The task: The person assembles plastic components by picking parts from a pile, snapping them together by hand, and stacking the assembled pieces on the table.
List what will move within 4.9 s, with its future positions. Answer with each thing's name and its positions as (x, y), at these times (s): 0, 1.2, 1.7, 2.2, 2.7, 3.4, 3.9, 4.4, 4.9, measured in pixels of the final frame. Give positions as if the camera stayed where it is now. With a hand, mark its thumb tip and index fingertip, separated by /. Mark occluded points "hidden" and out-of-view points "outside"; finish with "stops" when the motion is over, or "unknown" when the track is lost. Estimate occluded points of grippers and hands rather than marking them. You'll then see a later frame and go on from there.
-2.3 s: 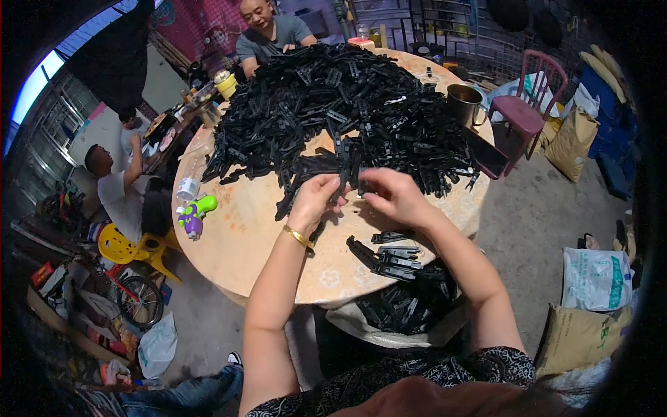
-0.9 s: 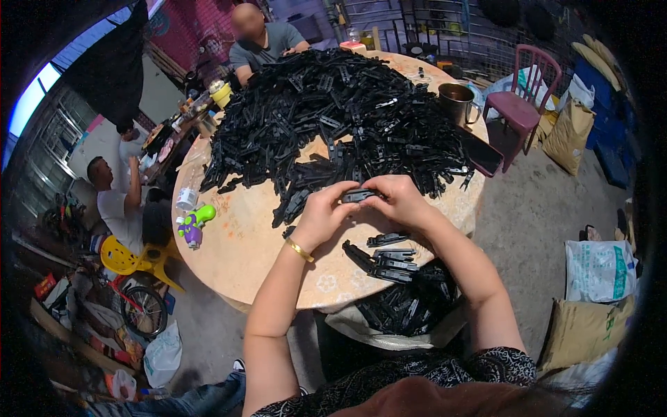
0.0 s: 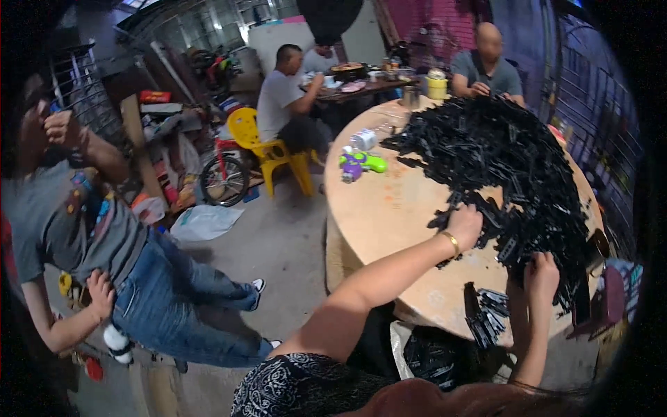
black plastic clip: hidden (510, 237) (505, 243) (506, 252) hidden hidden hidden hidden hidden
black plastic clip: hidden hidden hidden hidden hidden (490, 226) (497, 230) (499, 236) (506, 237)
left hand: (469, 227)/(471, 221) (501, 238)/(507, 227) (497, 244)/(505, 232) (498, 256)/(506, 246) (491, 241)/(486, 232) (492, 224)/(496, 221) (496, 223)/(500, 219) (496, 239)/(500, 231) (501, 240)/(506, 227)
right hand: (533, 264)/(534, 256) (510, 245)/(518, 229) (502, 252)/(507, 242) (534, 238)/(538, 231) (535, 246)/(544, 239) (534, 244)/(535, 234) (532, 236)/(537, 226) (508, 245)/(512, 232) (505, 247)/(515, 229)

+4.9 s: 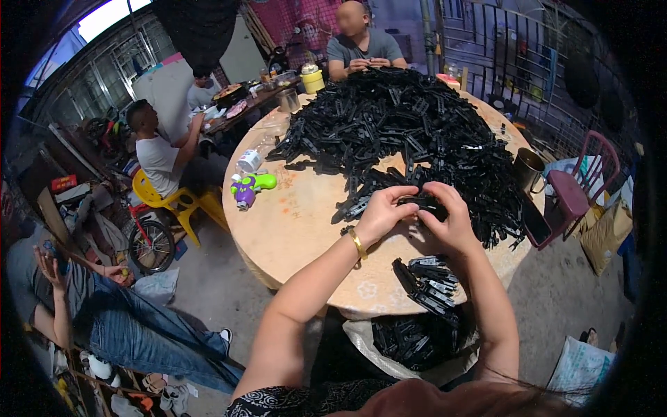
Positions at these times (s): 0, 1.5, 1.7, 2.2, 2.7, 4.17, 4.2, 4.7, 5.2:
black plastic clip: (421, 200) (423, 249) (420, 249) (420, 249) (420, 249) hidden hidden hidden hidden
black plastic clip: hidden hidden hidden hidden hidden (419, 204) (421, 204) (422, 208) (425, 252)
left hand: (416, 206)/(418, 190) (427, 240)/(423, 234) (391, 201)/(381, 185) (385, 204)/(384, 185) (391, 186)/(390, 178) (415, 211)/(418, 196) (414, 211)/(417, 196) (415, 214)/(417, 201) (422, 254)/(425, 245)
right hand: (423, 211)/(426, 190) (448, 200)/(453, 195) (451, 197)/(454, 192) (452, 206)/(450, 196) (450, 193)/(448, 181) (423, 218)/(428, 195) (423, 218)/(428, 196) (424, 217)/(428, 203) (453, 192)/(455, 189)

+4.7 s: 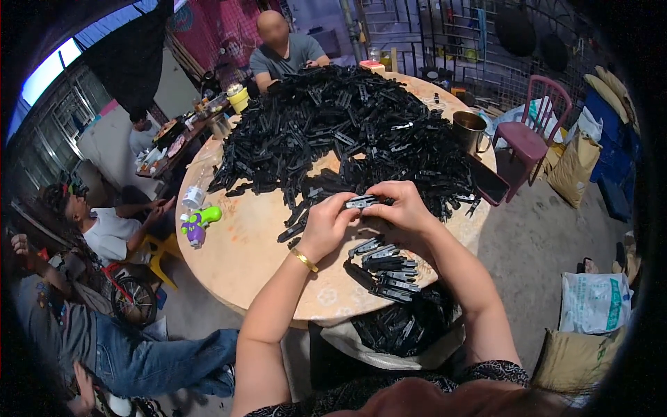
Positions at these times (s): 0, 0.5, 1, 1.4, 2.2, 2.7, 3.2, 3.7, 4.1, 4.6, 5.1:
black plastic clip: (362, 202) (378, 244) hidden hidden hidden hidden hidden hidden hidden hidden hidden
black plastic clip: hidden hidden hidden hidden (350, 203) (356, 200) (358, 202) (366, 240) hidden hidden hidden
black plastic clip: hidden hidden hidden hidden hidden hidden hidden hidden (346, 204) (354, 200) (361, 200)
left hand: (356, 210)/(355, 197) (375, 247)/(376, 237) (350, 220)/(335, 212) (342, 209)/(336, 204) (355, 210)/(355, 194) (352, 206)/(351, 188) (353, 209)/(354, 195) (367, 234)/(367, 228) (338, 203)/(343, 195) (345, 194)/(350, 188) (354, 205)/(352, 189)
right hand: (365, 211)/(367, 196) (390, 177)/(392, 173) (373, 213)/(385, 206) (371, 224)/(375, 215) (364, 209)/(354, 195) (362, 209)/(360, 189) (364, 209)/(365, 193) (385, 225)/(385, 218) (366, 202)/(362, 195) (364, 201)/(359, 193) (364, 211)/(363, 188)

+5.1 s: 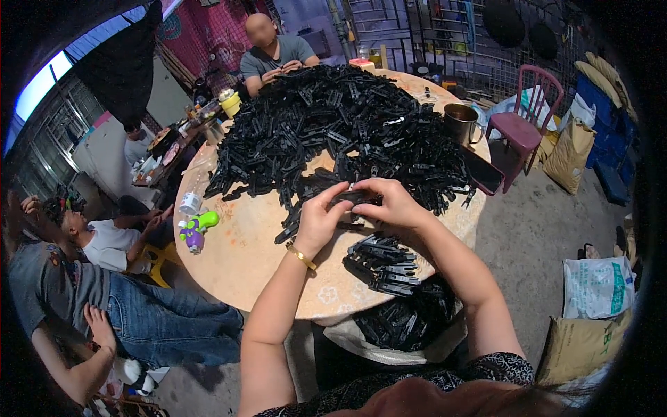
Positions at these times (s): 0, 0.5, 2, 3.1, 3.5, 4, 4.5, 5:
black plastic clip: hidden hidden hidden (339, 193) (344, 193) (351, 198) (370, 224) hidden
left hand: (348, 203)/(346, 187) (348, 205)/(347, 191) (336, 210)/(334, 210) (345, 197)/(343, 185) (342, 198)/(341, 182) (346, 206)/(344, 192) (364, 230)/(368, 215) (358, 206)/(348, 188)
right hand: (358, 208)/(357, 185) (358, 207)/(360, 192) (356, 203)/(349, 193) (353, 201)/(352, 192) (355, 197)/(359, 180) (357, 205)/(357, 191) (381, 176)/(379, 177) (379, 221)/(375, 213)

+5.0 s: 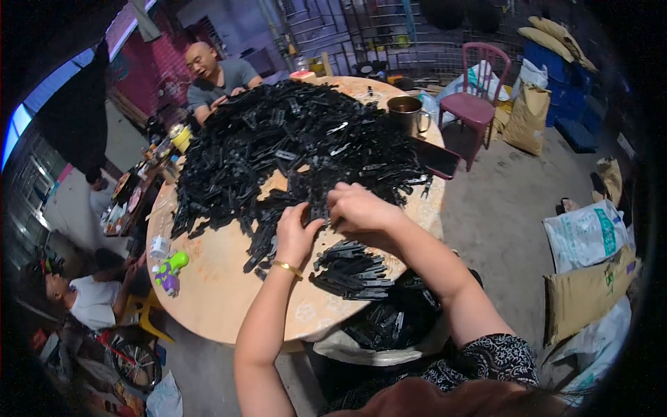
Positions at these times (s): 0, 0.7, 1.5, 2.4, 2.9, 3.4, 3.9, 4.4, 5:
black plastic clip: hidden hidden (302, 216) (310, 211) (317, 214) (343, 242) hidden hidden hidden
left hand: (319, 220)/(306, 204) (288, 228)/(292, 218) (302, 220)/(299, 207) (309, 218)/(305, 199) (311, 222)/(308, 208) (341, 249)/(343, 238) (303, 218)/(298, 208) (300, 213)/(311, 209) (308, 217)/(303, 203)
right hand: (343, 230)/(338, 223) (343, 229)/(332, 221) (336, 206)/(320, 191) (319, 218)/(310, 196) (321, 222)/(317, 205) (341, 182)/(343, 183) (336, 203)/(337, 199) (319, 211)/(314, 208) (319, 220)/(315, 210)

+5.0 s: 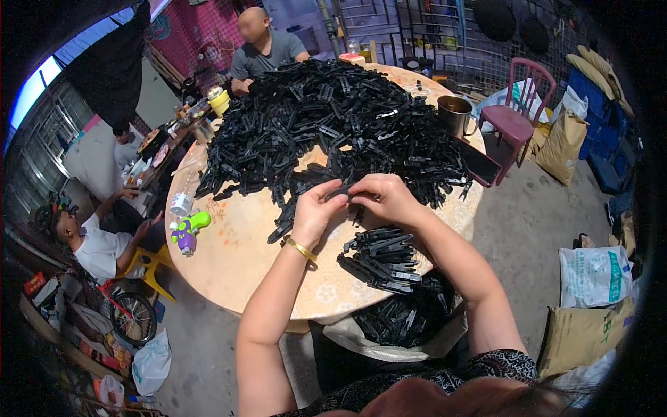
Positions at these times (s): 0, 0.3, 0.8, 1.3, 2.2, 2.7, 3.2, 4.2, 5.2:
black plastic clip: (340, 192) (349, 191) (351, 195) (382, 228) hidden hidden hidden hidden hidden
left hand: (344, 196)/(340, 181) (344, 198)/(341, 179) (347, 202)/(347, 187) (361, 221)/(369, 223) (345, 202)/(338, 188) (340, 198)/(337, 185) (340, 200)/(338, 185) (346, 202)/(345, 188) (363, 217)/(360, 214)
right hand: (355, 201)/(353, 191) (354, 204)/(352, 180) (358, 204)/(358, 188) (365, 209)/(359, 203) (361, 182)/(356, 171) (349, 196)/(347, 186) (349, 194)/(347, 188) (358, 202)/(358, 186) (390, 210)/(390, 204)

